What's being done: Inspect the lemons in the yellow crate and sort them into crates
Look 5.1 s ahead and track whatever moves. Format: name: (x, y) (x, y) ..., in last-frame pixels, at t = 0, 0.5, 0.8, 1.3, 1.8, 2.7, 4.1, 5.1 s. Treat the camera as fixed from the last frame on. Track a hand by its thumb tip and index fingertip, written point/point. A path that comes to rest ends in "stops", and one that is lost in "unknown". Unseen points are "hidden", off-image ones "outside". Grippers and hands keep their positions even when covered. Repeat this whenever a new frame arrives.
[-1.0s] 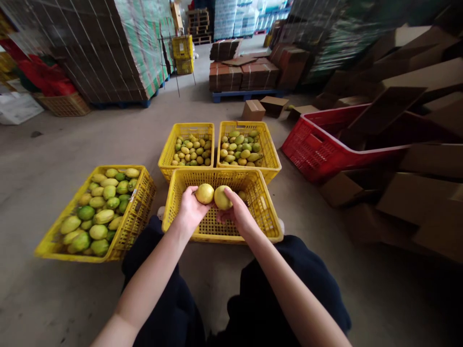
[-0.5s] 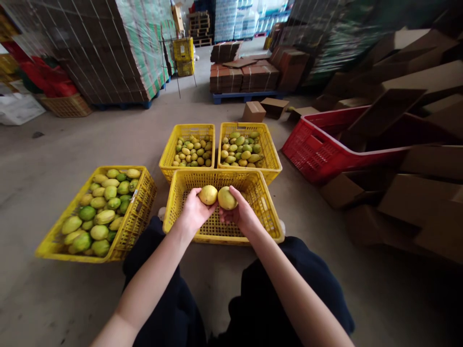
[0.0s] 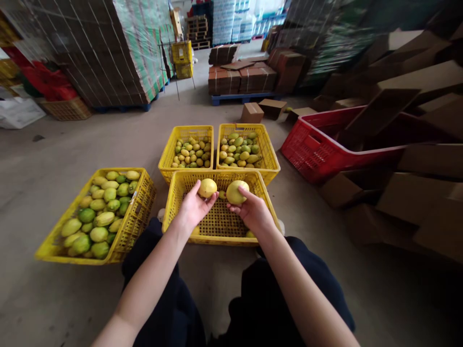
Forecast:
yellow lemon: (208, 188) (213, 183) (217, 186) (221, 188) (220, 188) (210, 188) (205, 197) (202, 195)
left hand: (201, 181)/(209, 182) (224, 193)/(211, 172) (224, 195)/(219, 174) (225, 196)/(224, 179) (226, 196)/(224, 178) (205, 176)/(208, 175) (200, 183)/(202, 179) (195, 182)/(198, 176)
right hand: (235, 187)/(231, 190) (227, 196)/(244, 181) (231, 193)/(250, 181) (231, 194)/(249, 181) (231, 193)/(248, 181) (242, 182)/(238, 187) (243, 183)/(239, 180) (236, 183)/(234, 180)

